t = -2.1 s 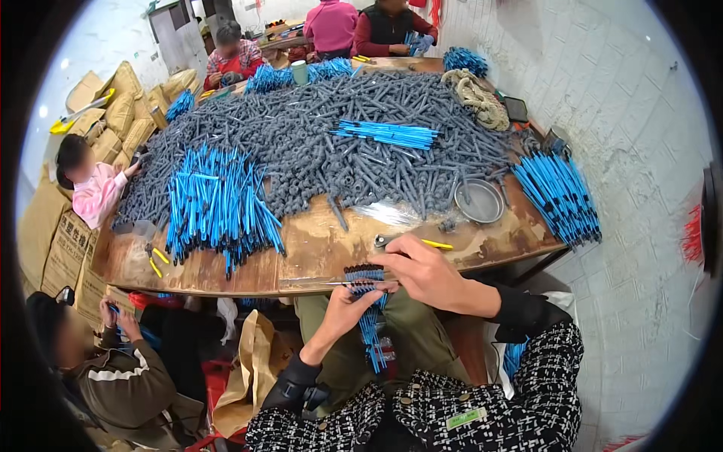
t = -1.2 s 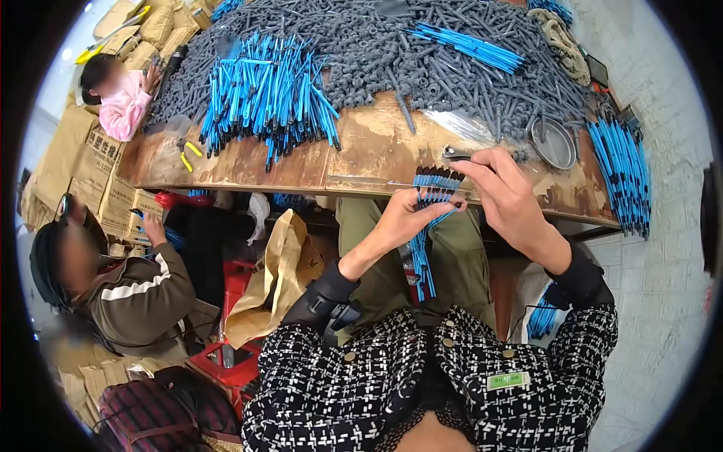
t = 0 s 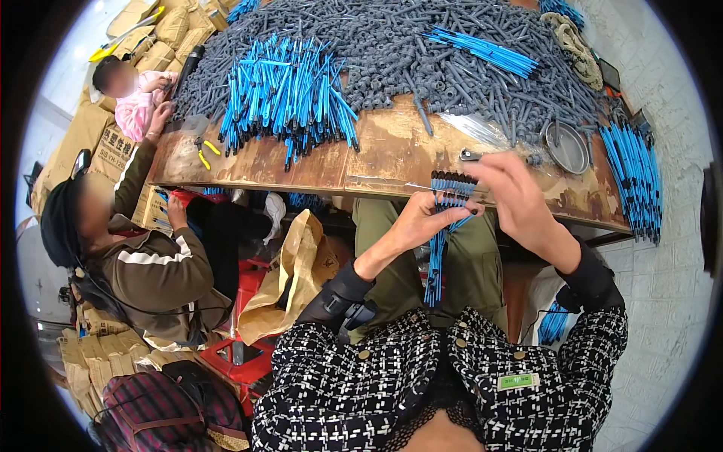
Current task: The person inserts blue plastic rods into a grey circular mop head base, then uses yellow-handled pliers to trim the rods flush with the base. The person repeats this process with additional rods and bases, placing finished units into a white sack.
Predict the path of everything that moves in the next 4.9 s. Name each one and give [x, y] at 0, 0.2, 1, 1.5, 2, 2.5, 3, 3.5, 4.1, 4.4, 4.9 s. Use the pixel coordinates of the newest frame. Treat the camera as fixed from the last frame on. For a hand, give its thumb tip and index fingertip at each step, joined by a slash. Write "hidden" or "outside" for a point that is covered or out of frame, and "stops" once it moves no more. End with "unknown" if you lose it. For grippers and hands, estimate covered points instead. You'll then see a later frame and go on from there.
bundle of blue rods with black tips: [444, 221] [442, 218] [447, 220] [451, 224] [449, 173] [442, 238] [446, 209] [435, 216] stops
large yellow-handled pliers: [494, 167] [493, 169] [490, 164] [504, 168] [535, 170] stops
left hand: [462, 211]/[471, 206] [459, 207]/[468, 202] [465, 211]/[475, 208] [472, 209]/[479, 197] [483, 101]/[484, 83] [459, 243]/[468, 233] [458, 201]/[465, 189] [441, 222]/[442, 178] [416, 207]/[451, 186] [427, 201]/[453, 184] [426, 202]/[454, 185]
right hand: [487, 191]/[469, 165] [500, 186]/[492, 162] [502, 186]/[491, 163] [521, 188]/[526, 161] [485, 196]/[427, 214] [471, 213]/[440, 218] [445, 195]/[438, 186] [432, 197]/[424, 186] [483, 132]/[482, 128] [478, 125]/[483, 122] [482, 170]/[470, 158]

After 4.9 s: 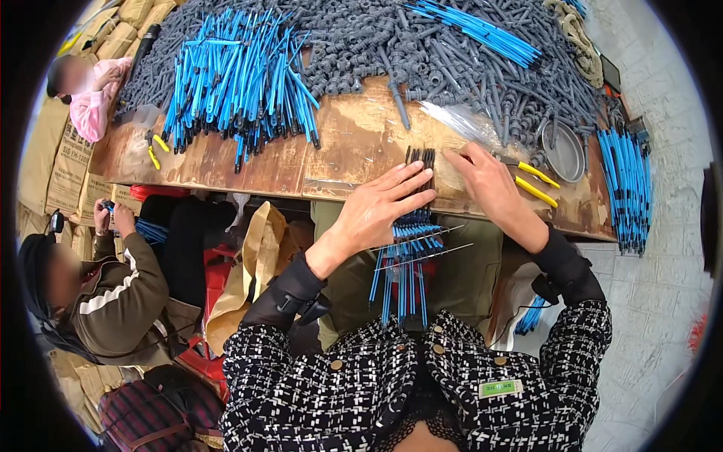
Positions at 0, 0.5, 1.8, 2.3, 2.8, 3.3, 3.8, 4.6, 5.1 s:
bundle of blue rods with black tips: [411, 232] [411, 230] [414, 231] [411, 232] [411, 234] [447, 232] [441, 245] stops
thin metal wire: [443, 154] [441, 153] hidden hidden hidden hidden hidden hidden [424, 176]
left hand: [400, 208]/[433, 189] [400, 209]/[434, 189] [398, 223]/[451, 187] [398, 223]/[449, 187] [398, 225]/[441, 190] [447, 230]/[453, 183] [442, 260]/[450, 235] [366, 79]/[364, 63] [402, 192]/[404, 164]
right hand: [466, 171]/[453, 155] [456, 170]/[450, 157] [462, 161]/[457, 150] [467, 166]/[460, 155] [462, 236]/[436, 181] [435, 219]/[428, 181] [432, 224]/[427, 208] [423, 225]/[418, 214] [428, 228]/[421, 217]

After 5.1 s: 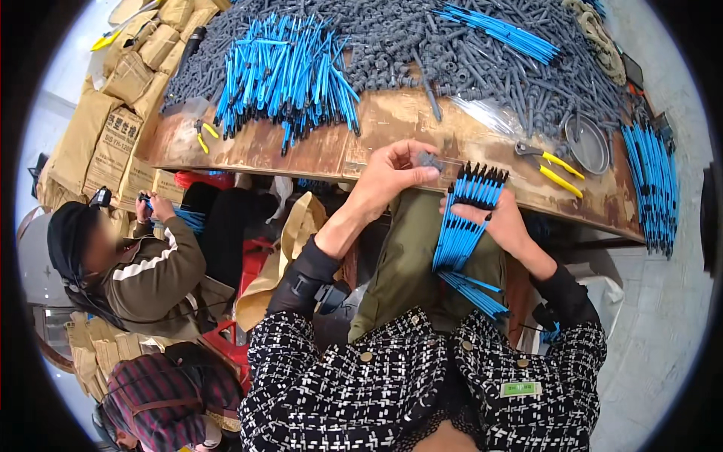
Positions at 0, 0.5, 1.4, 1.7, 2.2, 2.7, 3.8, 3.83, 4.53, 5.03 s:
grey circular plastic base: [427, 162] [444, 145] [448, 145] [445, 143] [450, 149] [445, 148] [444, 148] [445, 147] [451, 151] [448, 160]
thin metal wire: [452, 162] [458, 162] [458, 160] [459, 160] [459, 162] [462, 160] [468, 158] [469, 157] hidden hidden
left hand: [432, 176]/[435, 151] [437, 145]/[444, 125] [438, 147]/[445, 125] [437, 147]/[443, 123] [437, 153]/[446, 137] [450, 165]/[439, 134] [440, 160]/[438, 137] [440, 160]/[439, 138] [442, 161]/[448, 142] [436, 169]/[449, 149]
right hand: [455, 209]/[450, 201] [454, 204]/[447, 196] [455, 199]/[446, 191] [455, 199]/[446, 191] [452, 198]/[443, 191] [446, 197]/[438, 190] [459, 193]/[453, 182] [459, 192]/[453, 182] [466, 193]/[459, 190] [464, 199]/[456, 206]

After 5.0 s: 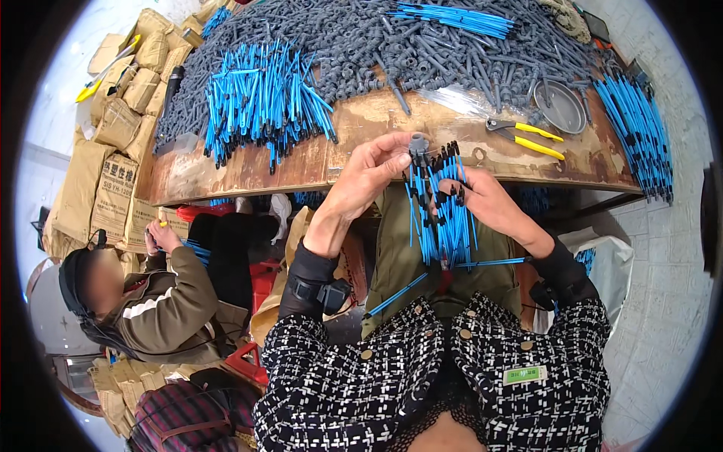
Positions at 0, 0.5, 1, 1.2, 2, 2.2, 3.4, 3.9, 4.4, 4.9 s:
bundle of blue rods with black tips: [441, 210] [442, 215] [440, 226] [437, 226] [439, 225] [437, 225] [422, 242] [386, 270] [382, 280] [372, 302]
grey circular plastic base: [419, 148] [419, 164] [418, 170] [414, 172] [409, 169] [411, 163] [398, 182] [346, 217] [338, 240] [319, 277]
thin metal wire: hidden hidden hidden hidden [435, 165] [435, 164] [420, 176] [364, 208] [355, 233] [332, 263]
left hand: [408, 157]/[419, 137] [410, 169]/[427, 142] [409, 191]/[409, 166] [424, 197]/[415, 169] [419, 178]/[412, 170] [416, 177]/[419, 162] [404, 191]/[415, 174] [349, 227]/[363, 212] [349, 244]/[353, 233] [332, 280]/[339, 264]
right hand: [443, 182]/[438, 191] [442, 195]/[437, 199] [439, 209]/[431, 205] [437, 210]/[427, 206] [444, 212]/[440, 202] [446, 212]/[439, 197] [428, 222]/[420, 224] [384, 250]/[384, 250] [372, 265]/[378, 262] [371, 284]/[362, 275]

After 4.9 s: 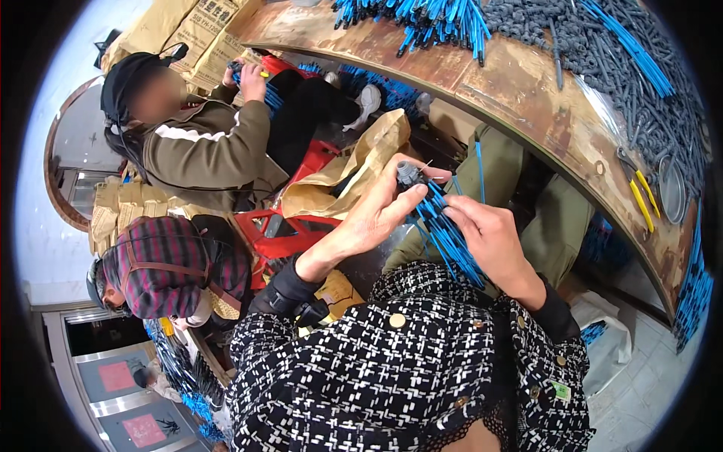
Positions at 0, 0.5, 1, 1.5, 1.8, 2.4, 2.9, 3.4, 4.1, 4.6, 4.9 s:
bundle of blue rods with black tips: [443, 232] [453, 227] [490, 201] [504, 234] [501, 228] [508, 234] [508, 232] [508, 234] [509, 233] [513, 227] [511, 224]
large yellow-handled pliers: [637, 183] [637, 183] [637, 183] [635, 186] [651, 194] [569, 228] [572, 232] [568, 232] [569, 240] [565, 250] [570, 219]
grey circular plastic base: [409, 174] [428, 169] [468, 131] [506, 196] [502, 190] [518, 200] [523, 193] [524, 196] [523, 202] [526, 193] [524, 182]
thin metal wire: [428, 169] [448, 168] [485, 132] [524, 200] [520, 194] [532, 209] [537, 206] [536, 203] [536, 212] [537, 199] [538, 192]
left hand: [423, 185]/[434, 174] [454, 191]/[452, 173] [501, 161]/[496, 158] [524, 217]/[521, 207] [521, 211]/[516, 200] [531, 226]/[528, 214] [535, 217]/[532, 205] [536, 219]/[531, 203] [531, 225]/[543, 202] [533, 218]/[548, 195] [534, 211]/[545, 186]
right hand: [451, 213]/[447, 199] [461, 212]/[457, 197] [554, 218]/[562, 222] [632, 199]/[648, 187] [642, 198]/[642, 190] [575, 240]/[566, 196] [582, 245]/[581, 198] [576, 242]/[574, 195] [558, 274]/[566, 232] [554, 275]/[558, 238] [564, 248]/[585, 212]

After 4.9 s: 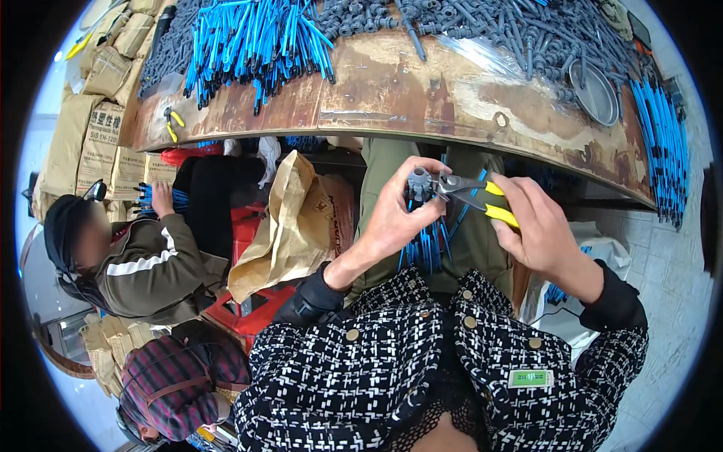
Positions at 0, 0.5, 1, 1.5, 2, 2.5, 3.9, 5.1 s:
bundle of blue rods with black tips: [425, 231] [427, 231] [425, 241] [425, 247] [431, 248] [416, 242] [420, 253] [424, 241]
large yellow-handled pliers: [485, 197] [484, 197] [485, 217] [488, 233] [498, 231] [485, 232] [484, 260] [487, 219]
grey circular plastic base: [420, 182] [423, 180] [423, 194] [425, 201] [432, 206] [405, 199] [421, 213] [417, 190]
thin metal wire: [438, 185] [439, 184] [440, 201] [443, 217] [449, 211] hidden hidden hidden
left hand: [443, 205]/[445, 174] [444, 204]/[444, 173] [442, 219]/[450, 193] [443, 227]/[441, 210] [449, 224]/[446, 209] [437, 220]/[427, 198] [445, 256]/[454, 216] [455, 236]/[455, 193]
right hand: [492, 226]/[499, 180] [494, 224]/[500, 184] [487, 243]/[498, 208] [488, 244]/[494, 256] [493, 247]/[518, 257] [483, 248]/[479, 227] [484, 289]/[489, 265] [495, 233]/[514, 218]

